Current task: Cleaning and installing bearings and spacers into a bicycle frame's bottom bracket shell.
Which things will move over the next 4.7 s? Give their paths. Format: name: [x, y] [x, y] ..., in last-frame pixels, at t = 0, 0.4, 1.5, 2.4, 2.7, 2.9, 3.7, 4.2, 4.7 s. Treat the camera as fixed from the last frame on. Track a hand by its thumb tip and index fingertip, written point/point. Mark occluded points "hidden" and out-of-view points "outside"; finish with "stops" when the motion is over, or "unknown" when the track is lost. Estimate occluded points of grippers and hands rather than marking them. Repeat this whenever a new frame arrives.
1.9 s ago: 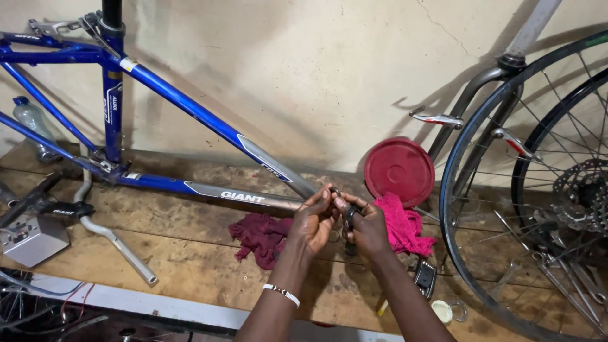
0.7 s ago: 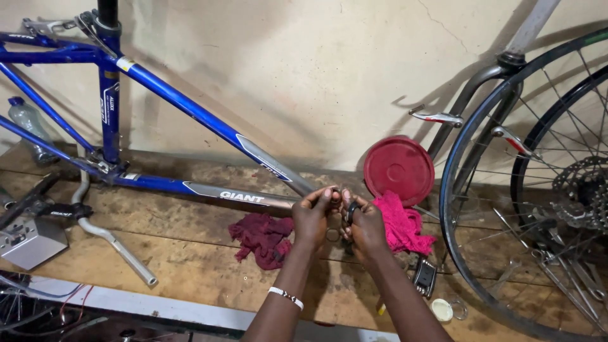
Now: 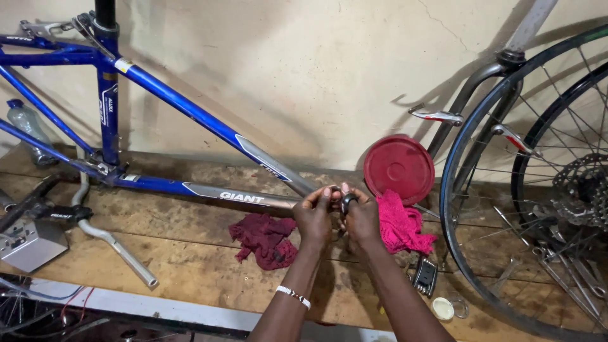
bright pink rag: [402, 224] [402, 224] [402, 224] [402, 224] [402, 224] [402, 224] [402, 224] [402, 224] [377, 209]
wide black headset cap ring: [348, 201] [346, 214] [350, 225] [338, 236] [338, 236] [340, 235] [342, 234] [333, 240] [333, 240]
small metal bearing ring: [335, 194] [332, 190] [336, 216] hidden hidden hidden hidden [324, 232] [313, 235]
left hand: [327, 190]/[329, 187] [325, 189]/[324, 185] [337, 217]/[335, 214] [336, 219]/[332, 218] [335, 217]/[337, 223] [335, 217]/[341, 217] [314, 226]/[317, 222] [317, 230]/[317, 224] [311, 229]/[312, 225]
right hand: [342, 187]/[337, 191] [337, 198]/[337, 197] [344, 211]/[344, 218] [339, 232]/[331, 226] [342, 232]/[331, 221] [344, 236]/[336, 232] [336, 234]/[335, 230] [346, 233]/[340, 225] [383, 205]/[385, 207]

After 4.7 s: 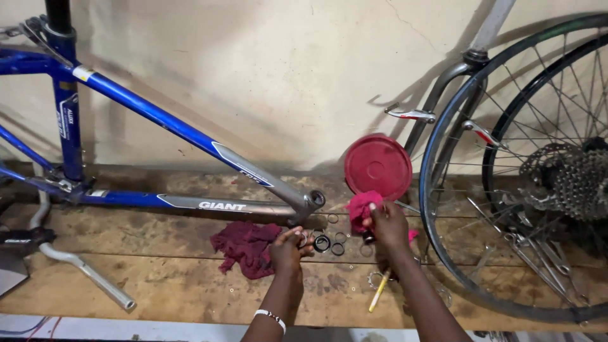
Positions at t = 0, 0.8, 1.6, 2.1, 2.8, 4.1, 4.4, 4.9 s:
bright pink rag: [366, 211] [373, 204] [392, 211] stops
tall black spacer: [368, 237] hidden [354, 239] [357, 230] stops
left hand: [300, 234]/[301, 230] [361, 186]/[369, 184] [348, 216]/[353, 221] [311, 234]/[317, 233] [312, 253]/[320, 251] [310, 248]/[317, 248] [306, 246]/[312, 244] [304, 244]/[308, 244]
right hand: [370, 205]/[372, 207] [369, 241]/[372, 241] [373, 254]/[371, 246] [371, 255]/[374, 248] [341, 228]/[342, 225] [338, 212]/[338, 212] [334, 213]/[337, 210] [324, 235]/[323, 229]

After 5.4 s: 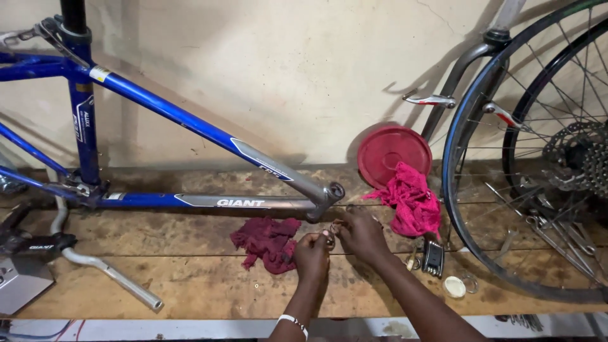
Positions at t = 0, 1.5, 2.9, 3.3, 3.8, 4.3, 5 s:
wide black headset cap ring: hidden [324, 241] [320, 229] stops
thin dark ring: hidden hidden [345, 192] [352, 182] [365, 204] [364, 210] [372, 214]
left hand: [325, 230]/[328, 242] [320, 239]/[318, 234] [317, 226]/[317, 224] [317, 226]/[317, 224] [319, 226]/[317, 223] [287, 210]/[318, 223] [320, 220]/[319, 224]
right hand: [342, 226]/[336, 219] [335, 229]/[335, 217] [335, 187]/[335, 185] [363, 183]/[358, 190] [373, 208]/[375, 207] [375, 212]/[378, 209] [380, 218]/[380, 218]

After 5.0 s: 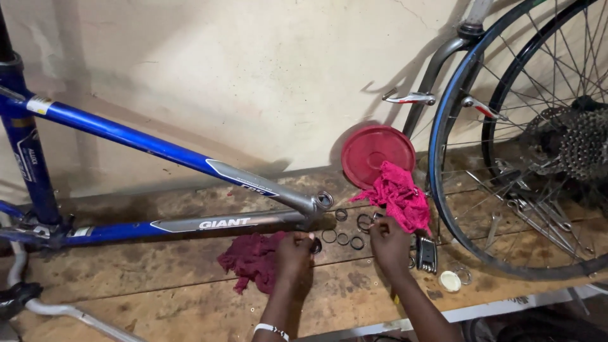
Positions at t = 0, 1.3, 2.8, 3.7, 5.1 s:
small metal bearing ring: hidden [329, 232] [327, 198] hidden hidden
thin dark ring: [365, 221] [366, 221] [365, 219] [329, 202] [325, 199]
left hand: [312, 234]/[311, 239] [329, 227]/[333, 222] [323, 190]/[322, 190] [320, 184]/[323, 185] [319, 200]/[326, 192]
right hand: [373, 225]/[373, 224] [378, 221]/[375, 225] [371, 225]/[375, 222] [329, 209]/[330, 203] [324, 208]/[334, 193]

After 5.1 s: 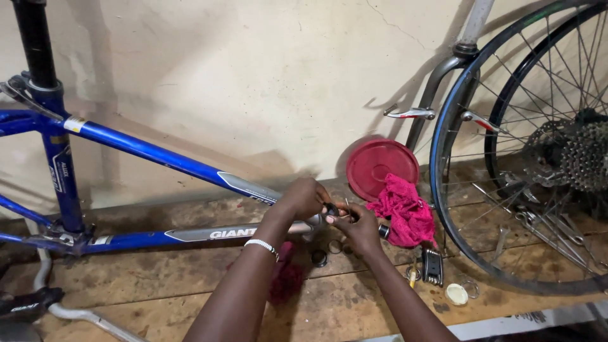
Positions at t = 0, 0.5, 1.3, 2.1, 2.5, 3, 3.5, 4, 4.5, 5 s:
left hand: [324, 211]/[331, 204] [326, 205]/[332, 201] [326, 204]/[329, 202] [333, 229]/[317, 195] [332, 222]/[325, 196] [336, 221]/[331, 203] [338, 221]/[330, 203] [337, 220]/[329, 202] stops
right hand: [329, 219]/[339, 204] [329, 217]/[338, 205] [337, 210]/[338, 214] [334, 218]/[335, 201] [333, 219]/[335, 202] [334, 212]/[337, 202] [339, 210]/[340, 205] [341, 208]/[341, 205] [338, 208]/[340, 206] [347, 207]/[348, 205]

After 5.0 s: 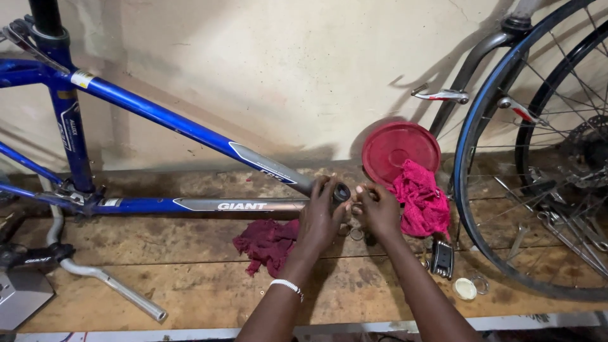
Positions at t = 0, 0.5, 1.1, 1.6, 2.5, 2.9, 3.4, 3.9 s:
wide black headset cap ring: hidden [324, 239] [333, 212] [340, 191] stops
left hand: [349, 205]/[339, 180] [322, 237]/[323, 231] [341, 228]/[336, 225] [353, 200]/[333, 173] [347, 199]/[341, 182] [342, 200]/[342, 182] [344, 201]/[342, 182] [349, 199]/[340, 182]
right hand: [358, 191]/[360, 189] [355, 224]/[353, 219] [364, 221]/[361, 214] [351, 185]/[352, 181] [344, 181]/[344, 179] [340, 187]/[342, 180] [341, 187]/[347, 180] [340, 189]/[340, 184]

